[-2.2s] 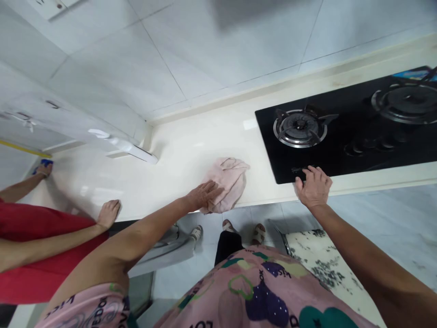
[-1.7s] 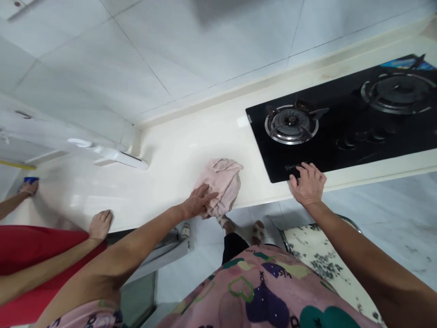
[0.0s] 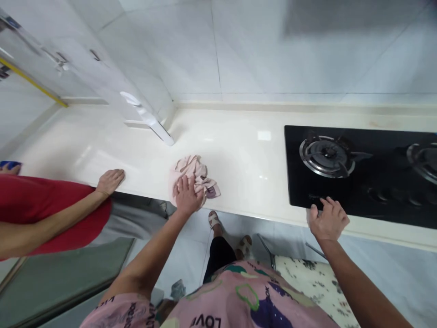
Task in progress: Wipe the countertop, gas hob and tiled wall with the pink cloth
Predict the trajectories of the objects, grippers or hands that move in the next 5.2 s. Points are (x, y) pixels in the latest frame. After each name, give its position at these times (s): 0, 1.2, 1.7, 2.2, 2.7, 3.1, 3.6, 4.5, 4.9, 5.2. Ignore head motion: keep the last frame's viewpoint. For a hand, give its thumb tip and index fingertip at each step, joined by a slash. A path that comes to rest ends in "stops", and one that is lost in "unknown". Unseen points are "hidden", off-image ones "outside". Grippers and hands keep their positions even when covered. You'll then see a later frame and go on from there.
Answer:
pink cloth: (194, 181) (262, 187) (264, 168) (246, 126) (216, 163) (267, 150) (207, 160) (193, 124) (190, 138) (198, 147)
left hand: (202, 191)/(194, 177) (192, 180)/(192, 171) (191, 176)/(191, 162) (191, 176)/(192, 162) (191, 174)/(187, 159) (191, 174)/(190, 162) (189, 174)/(189, 163) (191, 179)/(192, 167) (191, 177)/(188, 163) (190, 175)/(184, 160)
right hand: (313, 206)/(319, 199) (255, 194)/(261, 186) (250, 158)/(267, 157) (229, 120)/(240, 116) (203, 169)/(202, 163) (256, 148)/(260, 143) (198, 166)/(197, 159) (181, 126)/(186, 122) (177, 143)/(180, 138) (195, 153)/(193, 148)

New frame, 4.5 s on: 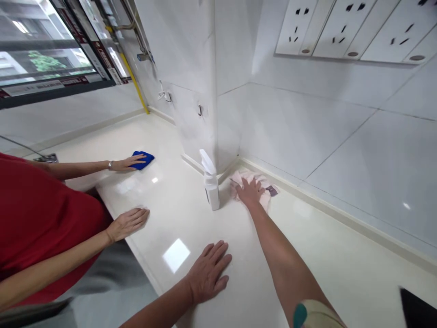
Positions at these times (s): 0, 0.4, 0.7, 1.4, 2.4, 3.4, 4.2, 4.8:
pink cloth: (253, 190) (244, 207) (250, 229) (273, 231) (417, 303) outside (252, 307) outside
left hand: (222, 277)/(230, 258) (224, 275)/(231, 253) (224, 272)/(230, 252) (228, 277)/(229, 250) (223, 260)/(228, 243) (228, 263)/(231, 244) (226, 274)/(231, 257) outside
right hand: (238, 186)/(245, 180) (226, 207)/(231, 199) (243, 237)/(242, 224) (255, 230)/(262, 218) (400, 291)/(411, 288) outside (240, 324)/(248, 295) outside

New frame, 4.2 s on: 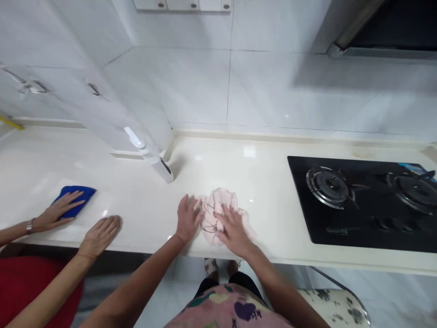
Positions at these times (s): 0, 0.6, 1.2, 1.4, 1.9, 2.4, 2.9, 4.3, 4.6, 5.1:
pink cloth: (224, 216) (253, 230) (148, 241) (166, 244) (188, 202) (215, 158) (269, 206) (159, 237) (217, 241) (307, 245)
left hand: (201, 213)/(200, 201) (268, 244)/(265, 222) (156, 243)/(148, 228) (178, 248)/(174, 229) (200, 205)/(196, 191) (230, 159)/(223, 152) (279, 218)/(280, 205) (159, 254)/(173, 236) (218, 259)/(231, 243) (313, 264)/(328, 256)
right hand: (220, 228)/(220, 213) (285, 225)/(293, 217) (286, 225)/(292, 217) (286, 225)/(292, 217) (284, 225)/(290, 217) (284, 223)/(291, 216) (286, 225)/(292, 218) (287, 223)/(292, 217) (295, 228)/(292, 221) outside/(373, 323)

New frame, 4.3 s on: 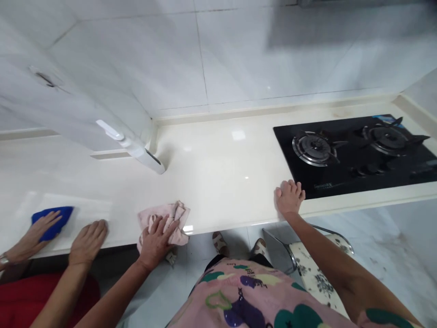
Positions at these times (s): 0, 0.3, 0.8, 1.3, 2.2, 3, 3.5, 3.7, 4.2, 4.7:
pink cloth: (163, 226) (219, 217) (298, 203) (252, 213) (285, 209) (341, 203) (313, 197) (311, 194) (308, 197) (285, 193)
left hand: (167, 240)/(177, 222) (222, 232)/(232, 216) (304, 217)/(317, 208) (252, 225)/(259, 209) (285, 216)/(289, 204) (350, 202)/(343, 196) (307, 202)/(297, 182) (307, 214)/(294, 188) unknown
right hand: (279, 189)/(283, 183) (286, 191)/(283, 186) (365, 254)/(354, 250) (329, 239)/(321, 237) (344, 262)/(334, 260) (351, 254)/(335, 251) (337, 229)/(327, 227) (319, 209)/(320, 203) (342, 207)/(334, 206) (323, 188)/(319, 187)

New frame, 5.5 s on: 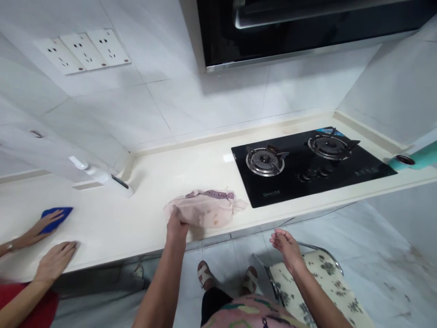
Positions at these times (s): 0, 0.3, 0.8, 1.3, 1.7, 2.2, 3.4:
pink cloth: (205, 210) (202, 194) (196, 199) (181, 185) (204, 190) (206, 206) (220, 201)
left hand: (179, 206)/(179, 204) (170, 184)/(180, 175) (163, 195)/(170, 185) (158, 177)/(163, 169) (180, 188)/(186, 180) (173, 195)/(180, 194) (215, 226)/(216, 210)
right hand: (274, 232)/(276, 232) (278, 241)/(279, 241) (277, 246)/(276, 245) (268, 248)/(268, 247) (251, 232)/(243, 233) (238, 201)/(237, 197) (240, 205)/(241, 201)

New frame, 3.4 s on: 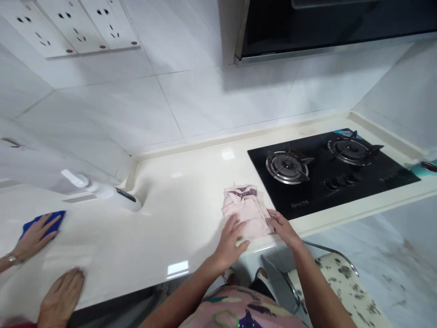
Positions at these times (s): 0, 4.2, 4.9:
pink cloth: (246, 213) hidden (326, 199)
left hand: (245, 243)/(244, 224) (277, 208)/(279, 201) (274, 206)/(279, 202)

